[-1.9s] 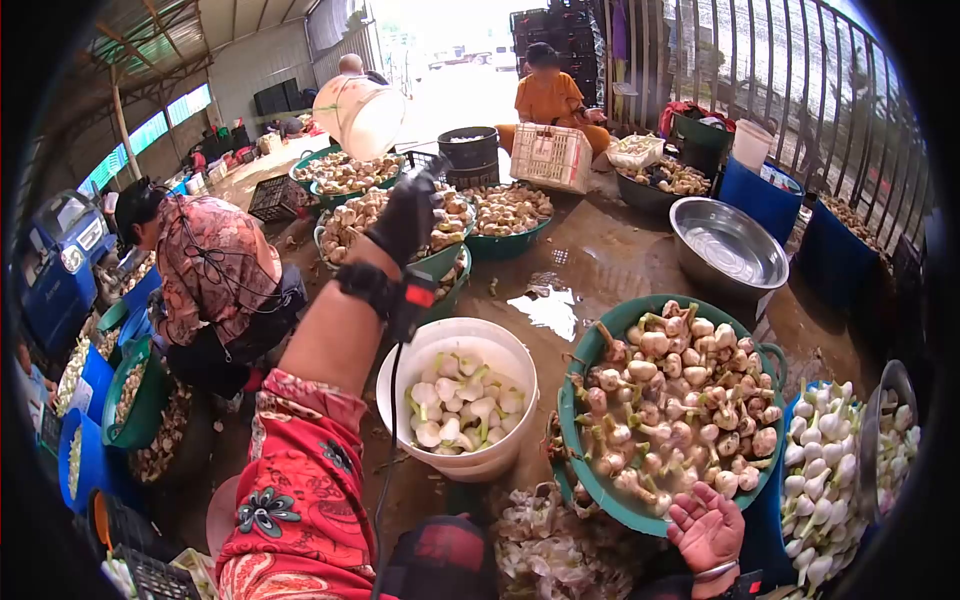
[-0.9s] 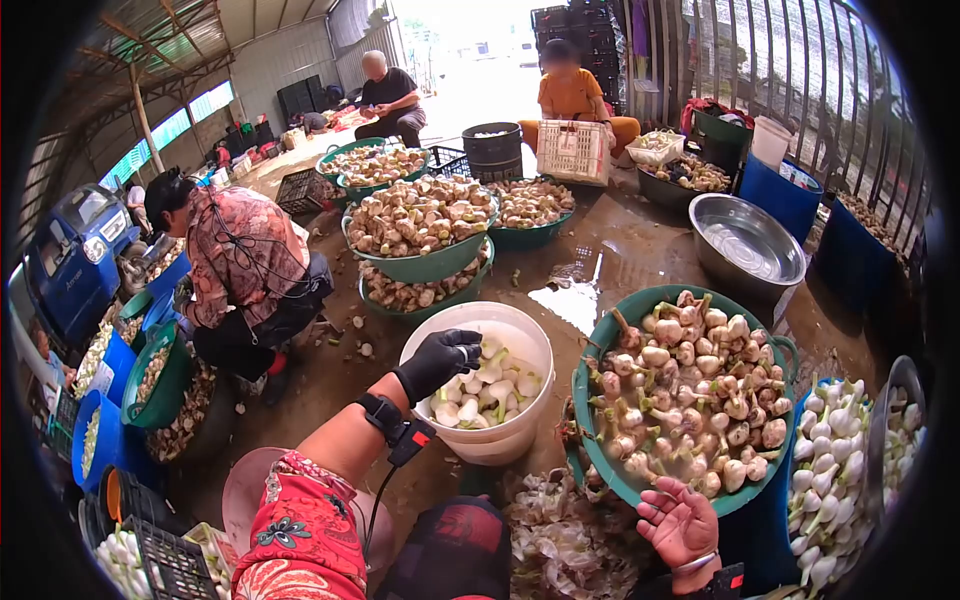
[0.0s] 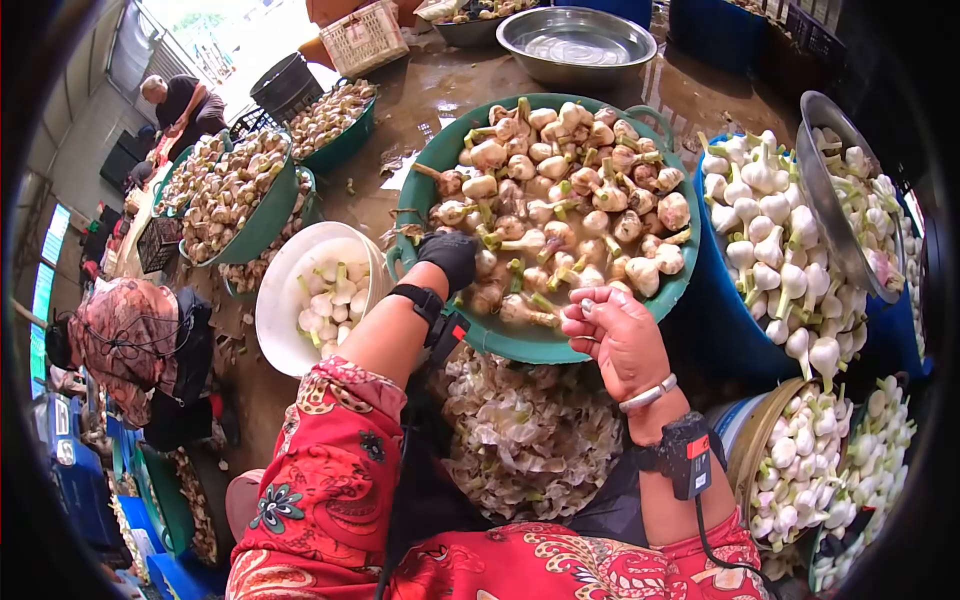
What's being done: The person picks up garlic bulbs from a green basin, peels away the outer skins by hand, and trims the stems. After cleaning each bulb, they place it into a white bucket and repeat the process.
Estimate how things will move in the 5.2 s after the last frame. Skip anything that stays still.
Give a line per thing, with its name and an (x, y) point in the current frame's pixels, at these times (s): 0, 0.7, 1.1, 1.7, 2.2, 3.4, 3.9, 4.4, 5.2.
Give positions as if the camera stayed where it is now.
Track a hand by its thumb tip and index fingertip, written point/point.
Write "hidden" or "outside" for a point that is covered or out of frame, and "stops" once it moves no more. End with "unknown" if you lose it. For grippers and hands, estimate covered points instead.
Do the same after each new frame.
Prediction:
garlic bulb with green stem: hidden (510, 329) (523, 323) (520, 332) (513, 347) (498, 371) (465, 338) (504, 363) (463, 327)
left hand: (463, 265)/(467, 253) (467, 333)/(475, 321) (468, 321)/(487, 303) (478, 324)/(494, 313) (481, 343)/(492, 331) (482, 374)/(490, 343) (423, 340)/(442, 328) (468, 363)/(482, 337) (434, 336)/(446, 318)
right hand: (588, 305)/(579, 294) (514, 355)/(520, 294) (504, 354)/(524, 298) (516, 346)/(524, 307) (524, 338)/(511, 322) (517, 335)/(505, 335) (500, 399)/(509, 385) (512, 387)/(502, 340) (503, 404)/(502, 404)

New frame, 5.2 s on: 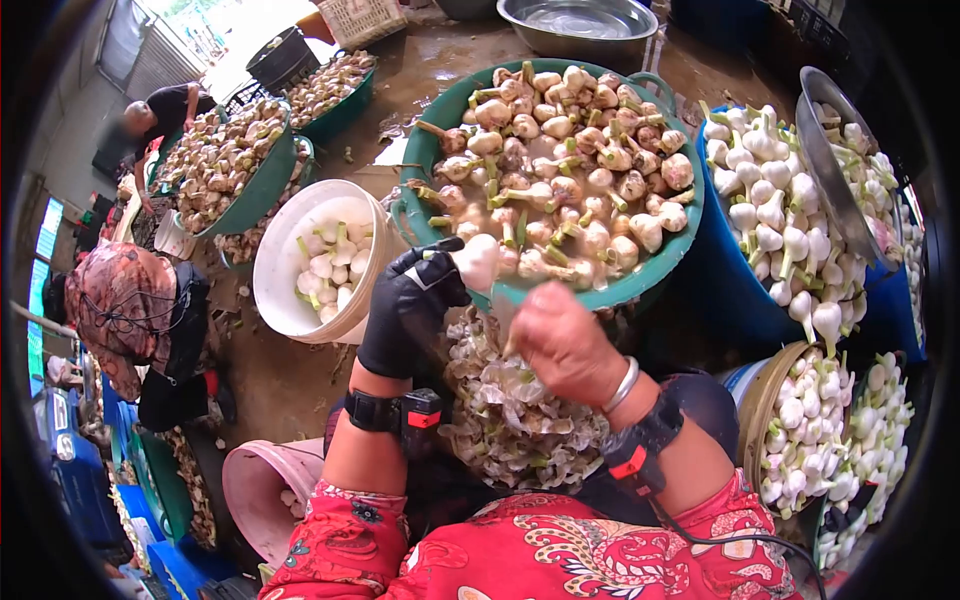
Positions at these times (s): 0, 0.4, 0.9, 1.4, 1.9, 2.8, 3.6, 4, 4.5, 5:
garlic bulb with green stem: (477, 262) (497, 267) (533, 264) (532, 269) (533, 263) (538, 266) (546, 272) (349, 234) hidden hidden
garlic bulb with green stem: hidden hidden hidden hidden hidden hidden hidden hidden (502, 256) (538, 280)
left hand: (448, 271)/(460, 254) (459, 259)/(468, 241) (517, 284)/(513, 273) (497, 274)/(503, 258) (518, 293)/(516, 277) (513, 301)/(515, 273) (533, 308)/(531, 256) (332, 241)/(331, 224) (479, 255)/(478, 248) (493, 258)/(509, 245)
right hand: (519, 343)/(519, 342) (528, 314)/(540, 305) (554, 279)/(564, 278) (560, 281)/(554, 275) (556, 279)/(559, 265) (604, 257)/(602, 259) (604, 252)/(606, 254) (564, 316)/(570, 319) (575, 290)/(573, 250) (520, 314)/(536, 246)

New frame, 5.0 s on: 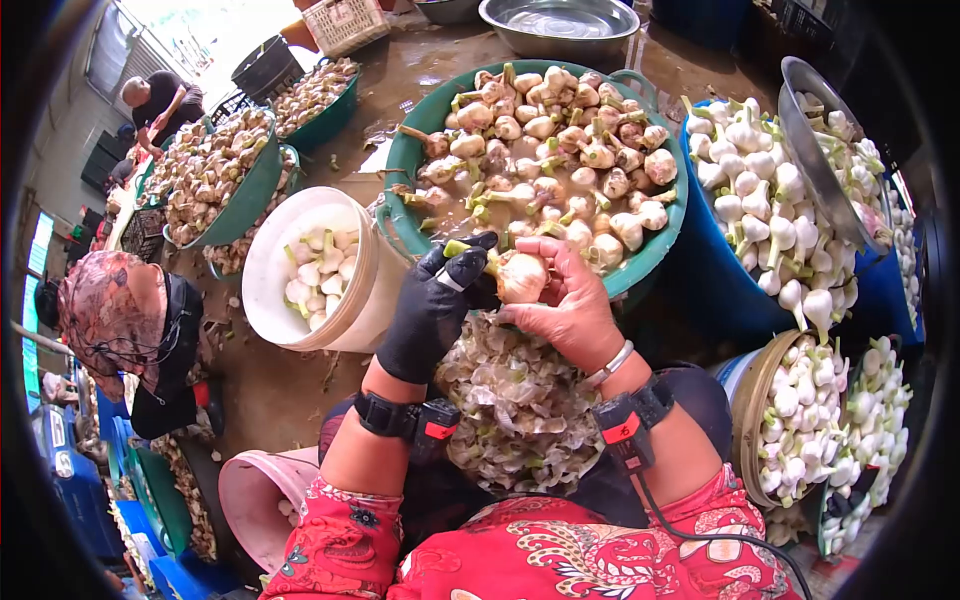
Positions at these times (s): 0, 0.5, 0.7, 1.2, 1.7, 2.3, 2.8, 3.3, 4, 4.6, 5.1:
garlic bulb with green stem: (521, 277) (527, 270) (527, 274) (530, 332) (523, 306) (440, 255) (507, 287) (457, 262) (500, 263) (488, 264) (482, 278)
left hand: (475, 258)/(491, 244) (479, 261)/(491, 262) (491, 276)/(501, 261) (495, 310)/(504, 291) (494, 294)/(505, 264) (402, 251)/(424, 234) (475, 270)/(491, 252) (443, 271)/(441, 237) (502, 306)/(501, 298) (497, 301)/(492, 281) (457, 300)/(450, 280)
right hand: (504, 312)/(518, 244) (520, 295)/(527, 240) (523, 297)/(526, 246) (542, 298)/(500, 332) (543, 271)/(505, 281) (556, 318)/(532, 290) (521, 303)/(523, 266) (548, 329)/(530, 334) (526, 267)/(527, 267) (535, 264)/(528, 259) (530, 265)/(527, 267)

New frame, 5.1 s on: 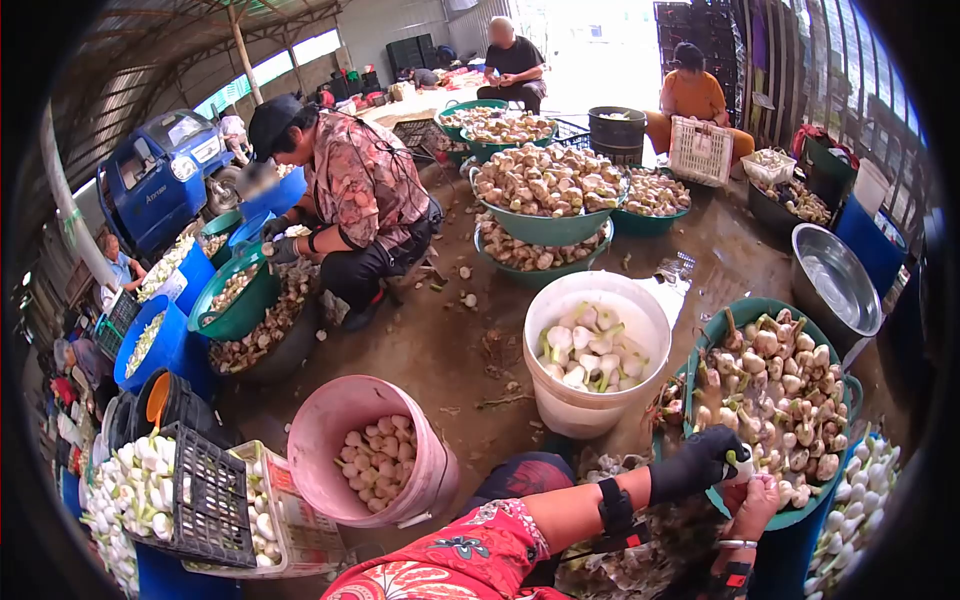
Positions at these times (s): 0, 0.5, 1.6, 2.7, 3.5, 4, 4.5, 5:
large garlic bulb with green stem: hidden hidden (731, 471) (745, 480) (741, 488) (717, 514) (727, 503) (724, 430)
left hand: (727, 470)/(737, 457) (734, 468)/(746, 457) (727, 447)/(735, 425) (745, 454)/(749, 451) (741, 471)/(744, 465) (731, 480)/(747, 468) (735, 476)/(736, 474) (720, 441)/(732, 422)
right hand: (755, 477)/(754, 478) (766, 477)/(754, 474) (710, 520)/(706, 513) (759, 485)/(762, 459) (768, 484)/(754, 469) (751, 498)/(722, 490) (752, 486)/(748, 485) (695, 545)/(694, 544)

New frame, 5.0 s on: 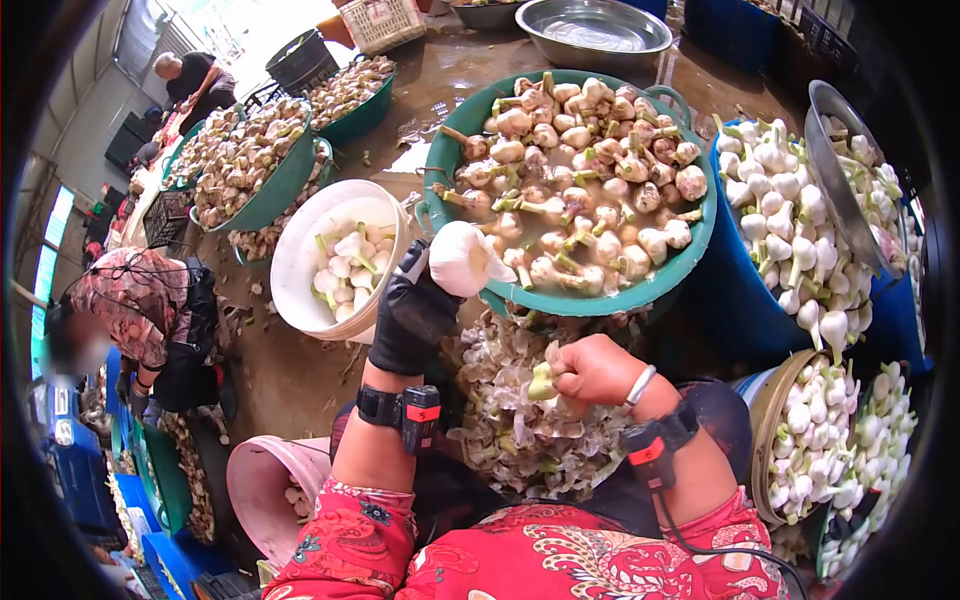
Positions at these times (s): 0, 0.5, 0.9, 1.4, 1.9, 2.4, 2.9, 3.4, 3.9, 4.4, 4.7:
large garlic bulb with green stem: (461, 258) (466, 270) (336, 303) stops
garlic bulb with green stem: hidden hidden hidden (535, 251) (561, 292) (566, 288) (560, 296) (580, 303) (555, 284) (565, 296) (567, 298)
left hand: (461, 274)/(458, 245) (436, 262)/(444, 245) (481, 264)/(496, 255) (533, 250)/(540, 241) (531, 286)/(543, 271) (534, 289)/(542, 270) (524, 295)/(532, 277) (513, 303)/(521, 290) (551, 301)/(564, 263) (569, 322)/(564, 272) (571, 319)/(567, 272)
right hand: (570, 379)/(568, 378) (566, 300)/(562, 298) (551, 356)/(546, 357) (568, 305)/(574, 273) (544, 318)/(557, 276) (557, 304)/(562, 265) (572, 287)/(561, 286) (604, 305)/(564, 286) (569, 308)/(573, 266) (586, 298)/(588, 300) (594, 297)/(594, 295)

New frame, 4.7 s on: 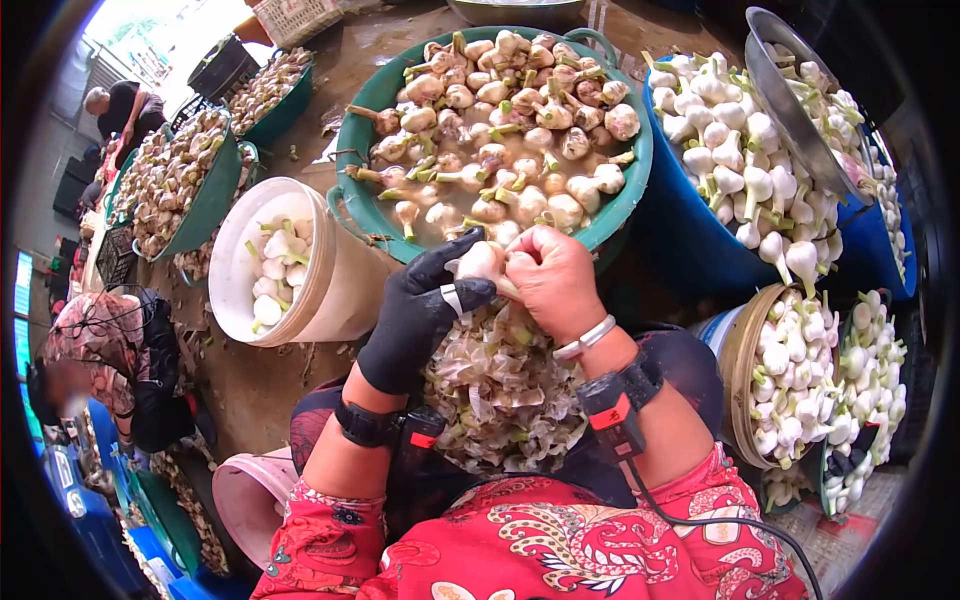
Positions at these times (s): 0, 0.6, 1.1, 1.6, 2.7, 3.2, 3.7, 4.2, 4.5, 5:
garlic bulb with green stem: (482, 264) (485, 260) (491, 250) (469, 256) (484, 251) (478, 247) (497, 252) (519, 239) (491, 261) (359, 221)
left hand: (486, 287)/(478, 235) (493, 288)/(479, 234) (476, 261)/(482, 216) (449, 257)/(445, 224) (478, 283)/(476, 271) (456, 273)/(447, 242) (471, 285)/(468, 251) (441, 266)/(430, 211) (453, 272)/(461, 235) (336, 232)/(335, 209)
right hand: (513, 258)/(513, 256) (512, 258)/(513, 264) (521, 255)/(514, 244) (502, 241)/(504, 245) (522, 248)/(525, 250) (507, 268)/(501, 249) (493, 280)/(492, 215) (498, 267)/(524, 210) (489, 271)/(483, 236) (495, 340)/(482, 324)

